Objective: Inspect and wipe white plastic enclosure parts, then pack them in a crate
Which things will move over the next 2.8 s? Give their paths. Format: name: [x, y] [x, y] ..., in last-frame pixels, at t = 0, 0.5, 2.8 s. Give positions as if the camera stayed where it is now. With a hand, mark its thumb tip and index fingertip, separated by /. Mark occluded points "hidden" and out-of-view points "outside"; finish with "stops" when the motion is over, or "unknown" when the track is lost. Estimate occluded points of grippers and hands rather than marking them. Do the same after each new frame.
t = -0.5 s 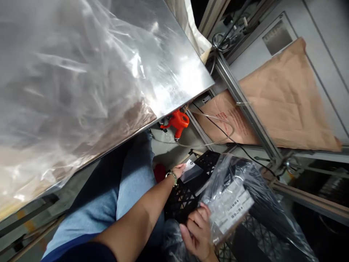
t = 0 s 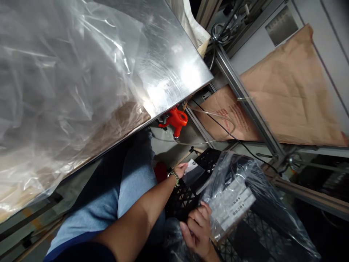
clear plastic liner bag with parts: [237, 202] [236, 203] [198, 250]
left hand: [189, 164]/[189, 164] [191, 167]/[190, 164] [170, 198]/[168, 189]
right hand: [185, 220]/[188, 230] [185, 220]/[187, 229] [189, 216]/[189, 198]

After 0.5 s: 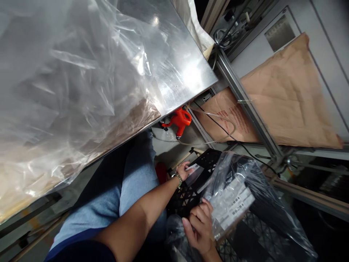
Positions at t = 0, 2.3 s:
clear plastic liner bag with parts: [237, 200] [205, 219]
left hand: [192, 167]/[191, 164] [172, 196]/[170, 188]
right hand: [188, 217]/[189, 225] [192, 212]/[192, 195]

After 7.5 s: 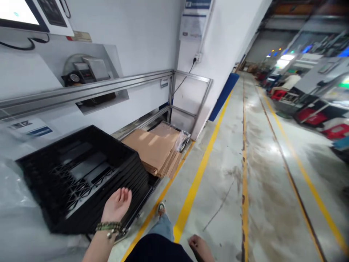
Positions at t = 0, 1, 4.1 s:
black plastic crate: [79, 173] hidden [170, 122]
right hand: [188, 240]/[190, 246] [178, 145]/[178, 146] [184, 118]/[184, 120]

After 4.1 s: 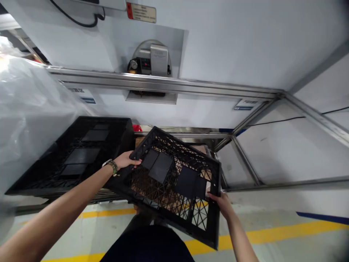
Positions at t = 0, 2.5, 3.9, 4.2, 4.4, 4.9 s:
black plastic crate: [170, 183] [149, 154] [149, 154] [149, 154] [149, 154] hidden
large clear plastic bag: [30, 116] [30, 116] outside outside outside outside
left hand: [143, 164]/[139, 158] outside unknown

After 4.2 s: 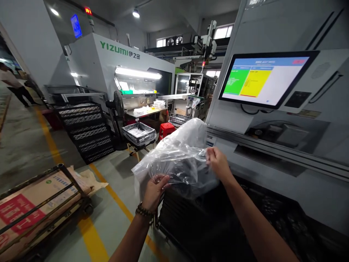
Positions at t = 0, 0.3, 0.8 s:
large clear plastic bag: [177, 160] [171, 167] [177, 157]
left hand: [169, 175]/[165, 177] [156, 193]/[144, 187] [169, 169]/[167, 151]
right hand: [209, 147]/[206, 155] [206, 155]/[212, 151] [237, 158]/[234, 153]

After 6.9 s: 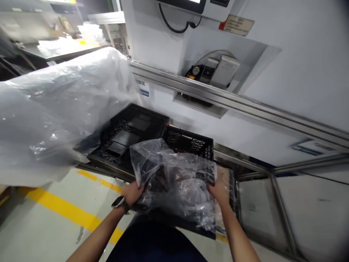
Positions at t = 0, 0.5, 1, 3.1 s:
large clear plastic bag: [174, 186] [188, 196] [195, 192] [199, 162]
left hand: [144, 184]/[141, 186] [143, 203]/[144, 207] [119, 165]/[106, 156] [160, 166]/[156, 162]
right hand: [207, 181]/[209, 181] [227, 184]/[227, 184] [254, 185]/[254, 171] [227, 170]/[227, 163]

